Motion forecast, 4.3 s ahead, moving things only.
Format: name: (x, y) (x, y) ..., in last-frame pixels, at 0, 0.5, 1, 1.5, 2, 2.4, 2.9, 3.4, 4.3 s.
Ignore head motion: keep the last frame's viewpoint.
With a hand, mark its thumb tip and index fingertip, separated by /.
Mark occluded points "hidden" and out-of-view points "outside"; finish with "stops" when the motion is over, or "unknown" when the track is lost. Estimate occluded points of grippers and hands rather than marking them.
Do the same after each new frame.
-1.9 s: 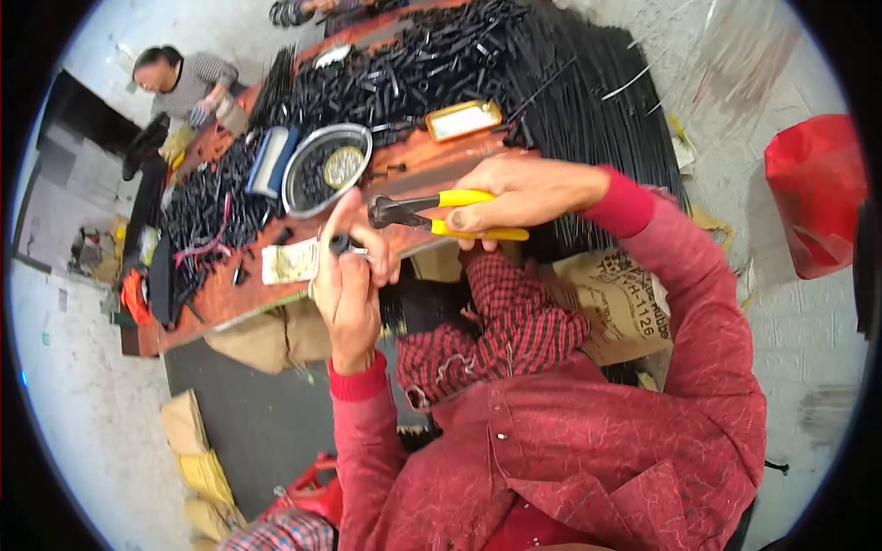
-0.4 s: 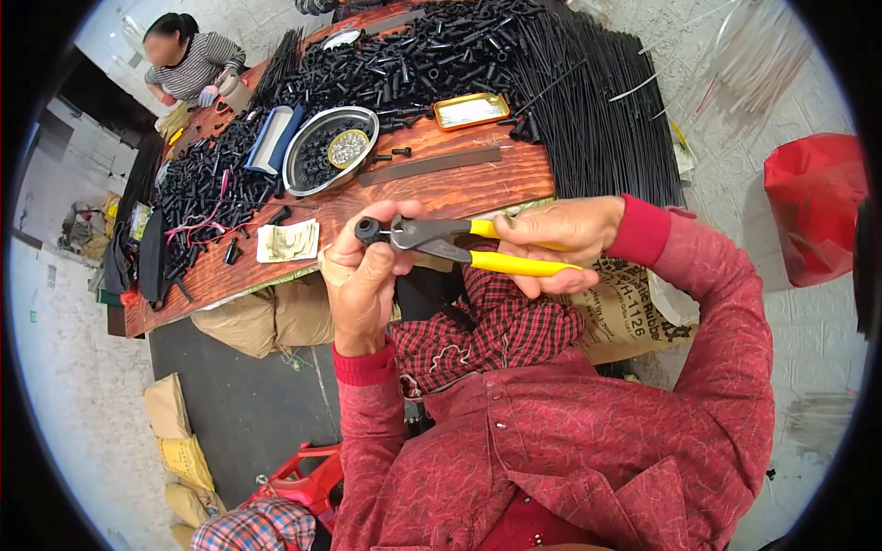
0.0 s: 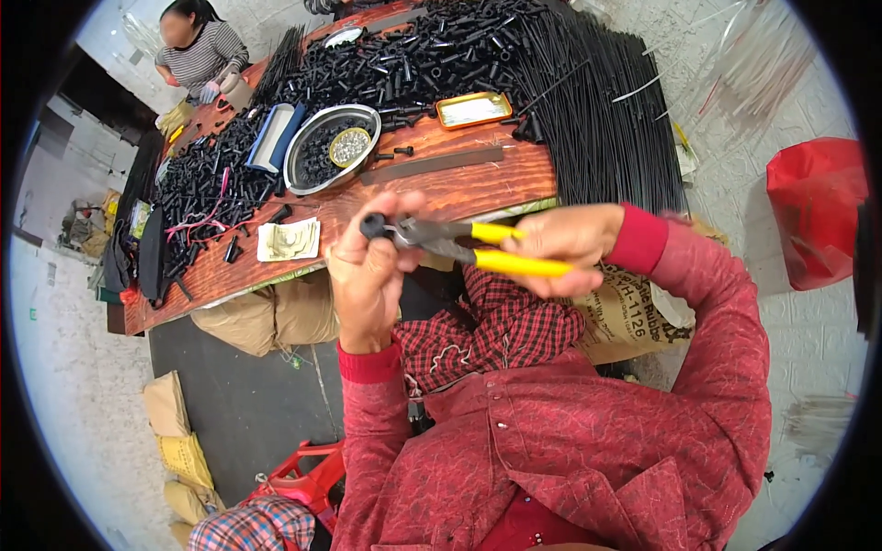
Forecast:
yellow-handled pliers: (477, 245) (457, 214) (459, 220) (471, 203) (461, 210) (457, 208) (454, 207) (451, 215) (446, 216)
left hand: (376, 239)/(382, 195) (335, 224)/(367, 178) (347, 228)/(366, 188) (379, 225)/(374, 184) (367, 231)/(369, 187) (368, 228)/(355, 187) (370, 228)/(357, 190) (363, 237)/(355, 195) (341, 236)/(349, 192)
right hand: (503, 234)/(535, 289) (525, 269)/(485, 212) (496, 216)/(491, 252) (520, 213)/(487, 210) (526, 226)/(478, 214) (522, 226)/(465, 202) (505, 225)/(455, 201) (495, 227)/(457, 213) (481, 232)/(471, 250)

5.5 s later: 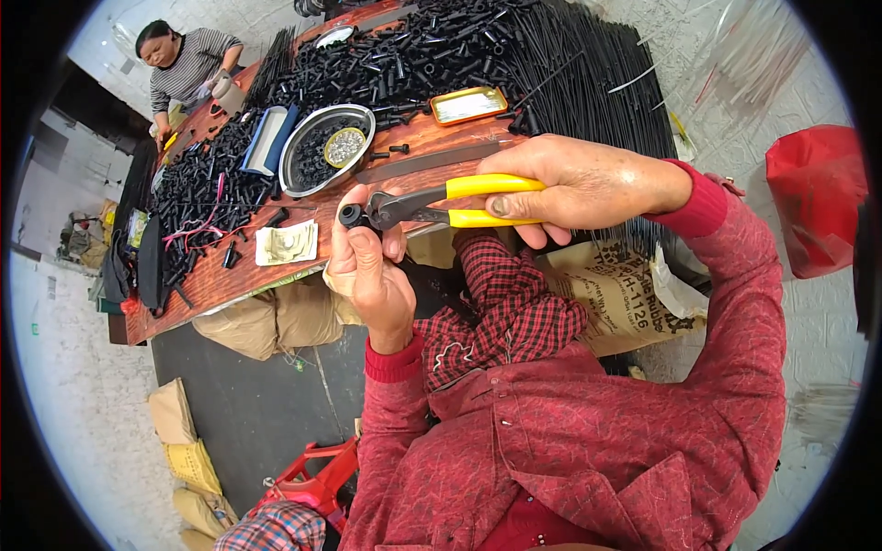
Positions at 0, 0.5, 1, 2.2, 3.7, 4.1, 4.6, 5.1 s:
yellow-handled pliers: (451, 204) (450, 132) (351, 139) (334, 153) (379, 213) (375, 176) (372, 183) (372, 184)
bundle of black ribs with plastic cap: (405, 269) (380, 277) (348, 269) (323, 255) (373, 265) (378, 262) (385, 266) (386, 266)
left hand: (350, 231)/(357, 186) (315, 241)/(319, 203) (275, 267)/(284, 230) (271, 258)/(280, 227) (343, 221)/(325, 210) (330, 225)/(323, 195) stops
right hand: (493, 209)/(477, 210) (484, 175)/(441, 163) (358, 148)/(361, 142) (349, 147)/(349, 141) (374, 219)/(358, 202) (346, 194)/(346, 202) (337, 194)/(337, 205) (338, 198)/(335, 209)

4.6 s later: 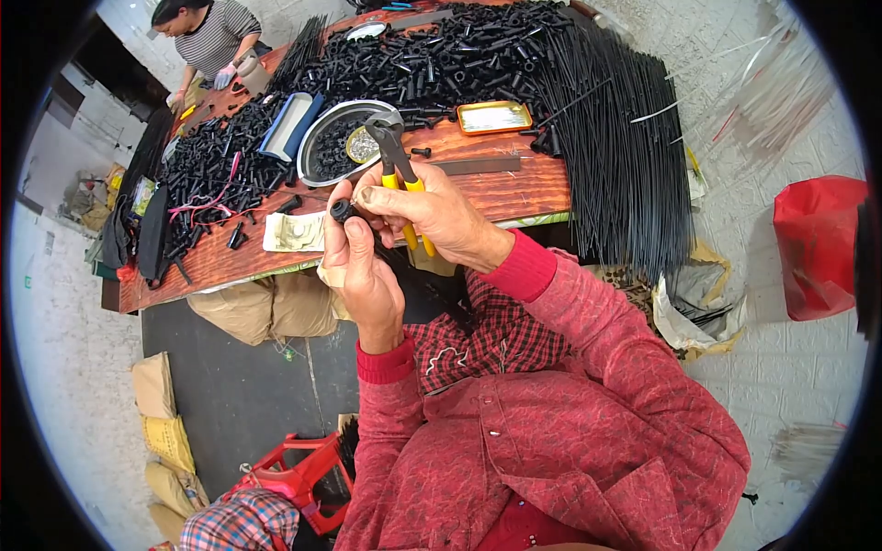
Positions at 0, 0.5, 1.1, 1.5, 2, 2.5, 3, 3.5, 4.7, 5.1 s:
yellow-handled pliers: (401, 183) (401, 183) (401, 183) (401, 184) (392, 189) (446, 180) (436, 194) (429, 191) (420, 189) (416, 176)
left hand: (347, 217)/(344, 184) (348, 218)/(345, 185) (348, 219)/(346, 185) (347, 221)/(348, 186) (353, 217)/(346, 184) (349, 221)/(347, 176) (356, 214)/(364, 182) (366, 202)/(358, 174) (341, 205)/(342, 173) (337, 215)/(353, 179)
right hand: (366, 189)/(362, 200) (366, 193)/(360, 204) (366, 196)/(362, 202) (365, 196)/(362, 204) (364, 201)/(365, 194) (417, 201)/(418, 210) (416, 220)/(417, 217) (434, 208)/(445, 186) (417, 198)/(443, 189) (412, 198)/(430, 174)

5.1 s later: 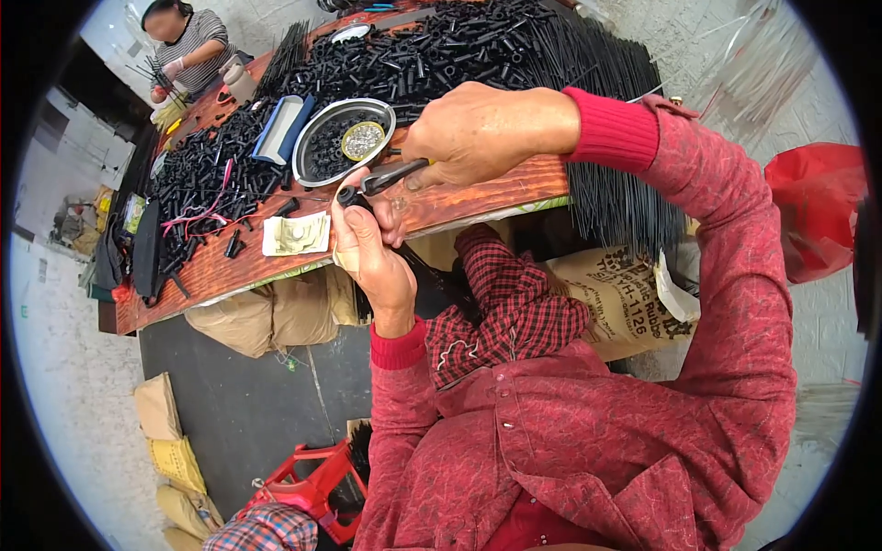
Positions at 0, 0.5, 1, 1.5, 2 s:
yellow-handled pliers: (425, 163) (420, 180) (465, 188) stops
bundle of black ribs with plastic cap: (412, 258) (416, 266) (374, 262) (254, 410) (351, 310)
left hand: (348, 204)/(360, 169) (354, 207)/(369, 178) (390, 261)/(391, 247) (233, 408)/(234, 398) (357, 333)/(343, 332)
right hand: (422, 184)/(437, 161) (427, 194)/(440, 173) (463, 203)/(465, 185) (471, 190)/(459, 169) (472, 191)/(459, 169)

